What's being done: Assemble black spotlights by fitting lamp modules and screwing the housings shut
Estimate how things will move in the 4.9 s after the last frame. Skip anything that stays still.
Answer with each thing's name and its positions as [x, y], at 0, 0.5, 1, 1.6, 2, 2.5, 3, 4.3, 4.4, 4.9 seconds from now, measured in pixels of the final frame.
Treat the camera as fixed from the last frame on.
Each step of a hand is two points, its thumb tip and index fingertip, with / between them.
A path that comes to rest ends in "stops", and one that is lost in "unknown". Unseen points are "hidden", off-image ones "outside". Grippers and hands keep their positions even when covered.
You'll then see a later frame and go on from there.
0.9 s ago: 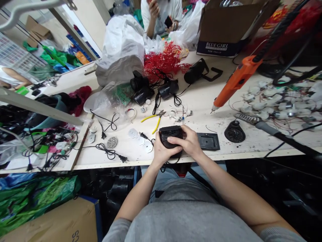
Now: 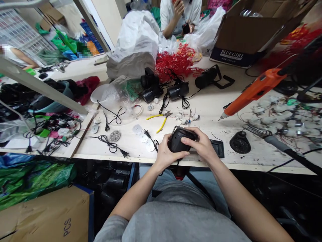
black spotlight housing with bracket and cord: [182, 140] [182, 146] [184, 152] [176, 142] [177, 145] [181, 138] [183, 132] [173, 132] [180, 138] [184, 139]
left hand: [188, 152]/[175, 137] [187, 158]/[174, 135] [185, 161]/[178, 139] [170, 139]/[181, 142] [170, 137]/[185, 147] [177, 131]/[184, 139] [172, 126]/[175, 137] [178, 130]/[172, 129] [185, 141]/[176, 135] [186, 147]/[182, 130]
right hand: [181, 138]/[185, 130] [192, 151]/[193, 150] [187, 150]/[180, 135] [195, 115]/[177, 124] [195, 126]/[178, 130] [187, 124]/[184, 124] [167, 150]/[162, 145] [179, 145]/[180, 150] [221, 124]/[231, 119] unknown

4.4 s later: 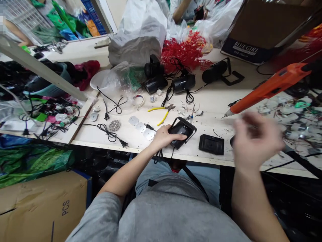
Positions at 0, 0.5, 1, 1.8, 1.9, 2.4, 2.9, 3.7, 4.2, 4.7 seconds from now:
orange electric screwdriver: [267, 88] hidden hidden [253, 138] [252, 138] [220, 133] [213, 135] [223, 128] [211, 114] [203, 113]
left hand: [186, 135]/[177, 129] [186, 142]/[183, 124] [183, 142]/[185, 120] [180, 141]/[177, 123] [181, 141]/[177, 123] [180, 141]/[177, 123] [180, 140]/[177, 123] [179, 142]/[178, 124] [180, 142]/[174, 129] [181, 143]/[175, 129]

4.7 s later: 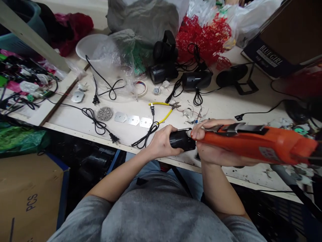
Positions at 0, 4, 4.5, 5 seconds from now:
black spotlight housing with bracket and cord: [182, 140] [195, 75] [197, 82] [198, 88]
orange electric screwdriver: [250, 143] outside stops
left hand: [181, 150]/[177, 132] [94, 135]/[98, 129] [66, 124]/[67, 124] [75, 95]/[66, 86]
right hand: [262, 152]/[206, 128] [217, 60]/[212, 68] unknown

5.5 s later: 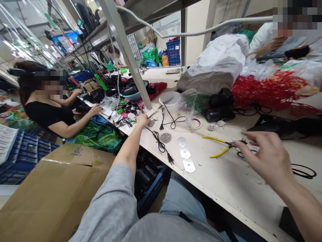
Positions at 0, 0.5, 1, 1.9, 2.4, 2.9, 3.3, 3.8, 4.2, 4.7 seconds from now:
white LED lamp module with power cord: [151, 123] [133, 88] [285, 191] outside outside outside outside stops
left hand: [151, 119]/[149, 119] [129, 76]/[128, 81] [294, 169]/[275, 164] outside/[317, 222] outside outside outside outside outside outside
right hand: [238, 141]/[241, 134] [218, 148]/[217, 145] [261, 181]/[281, 161] outside outside outside unknown

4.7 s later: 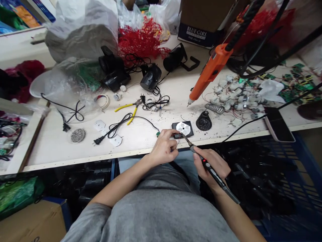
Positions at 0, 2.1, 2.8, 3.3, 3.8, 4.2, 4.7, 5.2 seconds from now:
grey and black soldering iron: [209, 168] hidden [296, 200] [268, 190] [225, 188] [215, 183] [215, 177] [226, 176]
small round motor with thin wires: hidden hidden hidden [153, 118] [141, 135] [136, 141] [137, 141] hidden
left hand: [175, 149]/[172, 153] [164, 105]/[169, 101] [168, 101]/[172, 99] [160, 117]/[156, 117] [144, 136]/[145, 129] [127, 132]/[123, 138] [140, 127]/[141, 126] [150, 130]/[149, 131]

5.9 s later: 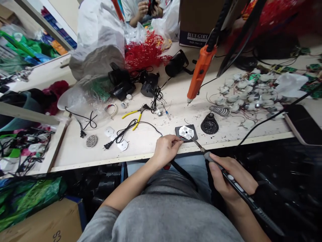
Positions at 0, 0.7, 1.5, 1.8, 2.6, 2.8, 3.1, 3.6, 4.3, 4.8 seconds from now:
grey and black soldering iron: [229, 178] [221, 173] [216, 169] [214, 167] [220, 176] [223, 177] [224, 177] [223, 175] [215, 171] [211, 172]
right hand: [212, 160]/[209, 156] [204, 157]/[201, 153] [200, 153]/[197, 149] [200, 153]/[198, 149] [205, 160]/[202, 156] [206, 160]/[205, 157] [207, 159]/[205, 155] [206, 160]/[203, 154] [201, 156]/[198, 151] [198, 155]/[194, 151]

